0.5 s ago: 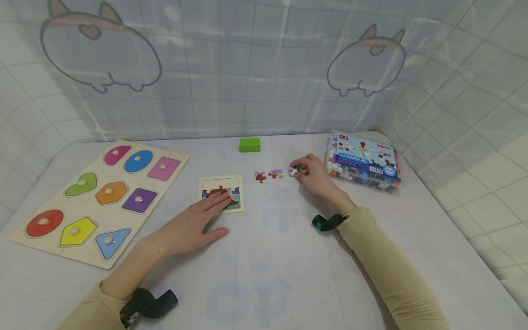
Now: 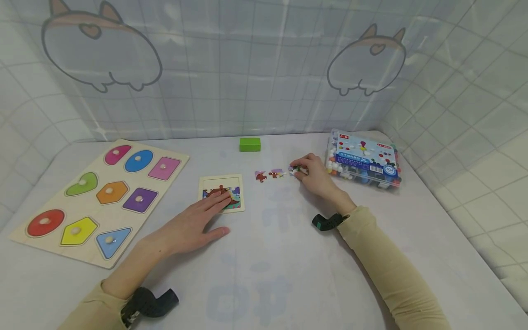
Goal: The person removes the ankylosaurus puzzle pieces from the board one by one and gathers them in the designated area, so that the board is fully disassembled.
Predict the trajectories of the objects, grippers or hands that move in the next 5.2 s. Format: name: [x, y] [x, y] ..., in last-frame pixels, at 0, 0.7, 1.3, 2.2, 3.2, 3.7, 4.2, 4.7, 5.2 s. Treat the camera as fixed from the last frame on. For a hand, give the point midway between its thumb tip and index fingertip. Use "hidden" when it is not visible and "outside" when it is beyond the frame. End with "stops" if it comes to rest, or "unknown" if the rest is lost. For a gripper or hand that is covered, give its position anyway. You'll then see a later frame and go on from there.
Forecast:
right hand: [286, 169] [286, 170] [286, 170] [286, 171] [279, 168] [218, 180] [206, 187] stops

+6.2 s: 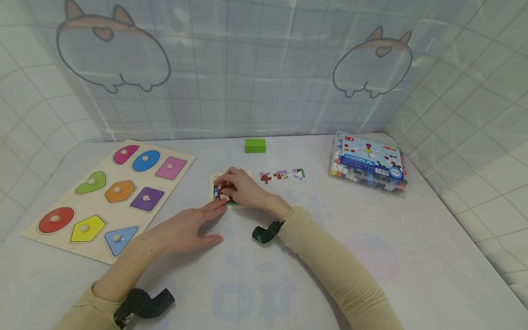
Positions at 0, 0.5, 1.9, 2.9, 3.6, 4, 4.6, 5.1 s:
blue and brown puzzle piece with dinosaur face: [219, 192] [219, 191] [219, 190] [228, 181] [266, 178] [268, 182] [268, 187] [268, 188]
right hand: [211, 188] [211, 188] [210, 188] [222, 181] [262, 175] [263, 180] [262, 186] [263, 187]

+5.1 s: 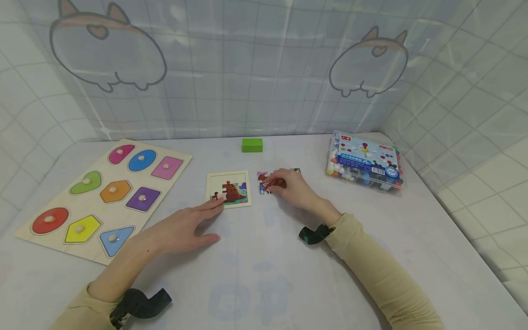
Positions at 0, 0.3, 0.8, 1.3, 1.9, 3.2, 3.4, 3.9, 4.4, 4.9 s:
right hand: [260, 187] [259, 187] [259, 189] [259, 189] [259, 188] [219, 181] [220, 185] stops

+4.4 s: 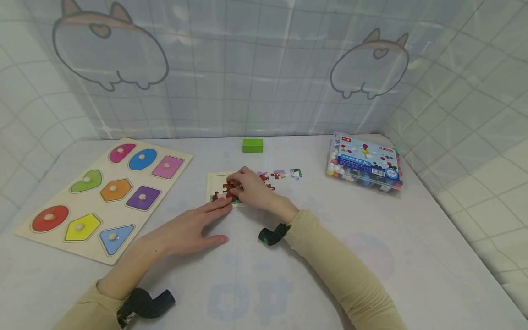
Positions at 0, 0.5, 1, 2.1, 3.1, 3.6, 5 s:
brown dinosaur body puzzle piece: [229, 189] [229, 189] [230, 188] [230, 187] [229, 186] [231, 184] [284, 184]
right hand: [220, 186] [221, 187] [221, 187] [219, 184] [219, 184] [222, 179] [280, 176]

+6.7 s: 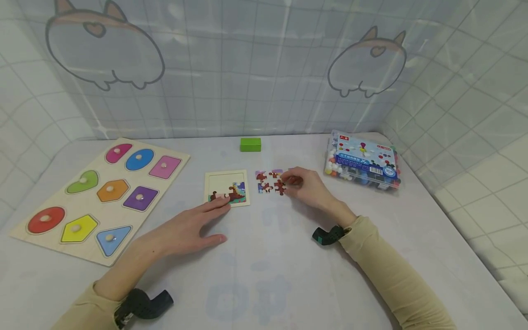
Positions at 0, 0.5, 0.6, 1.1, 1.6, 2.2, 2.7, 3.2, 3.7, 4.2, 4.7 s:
right hand: [276, 185] [276, 185] [276, 185] [276, 185] [276, 183] [278, 180] [277, 180] [250, 180] [229, 183] [229, 188] [228, 190]

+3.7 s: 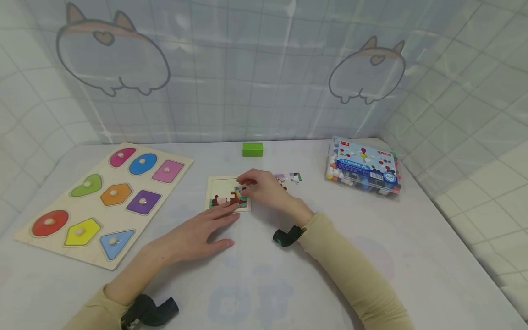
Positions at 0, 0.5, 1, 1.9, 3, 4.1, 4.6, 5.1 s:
blue and purple puzzle piece with brown patch: [241, 192] [241, 192] [240, 192] [241, 192] [241, 191] [241, 190] [259, 182] [294, 180]
right hand: [232, 187] [231, 192] [230, 194] [229, 194] [229, 193] [229, 190] [249, 181] [282, 182]

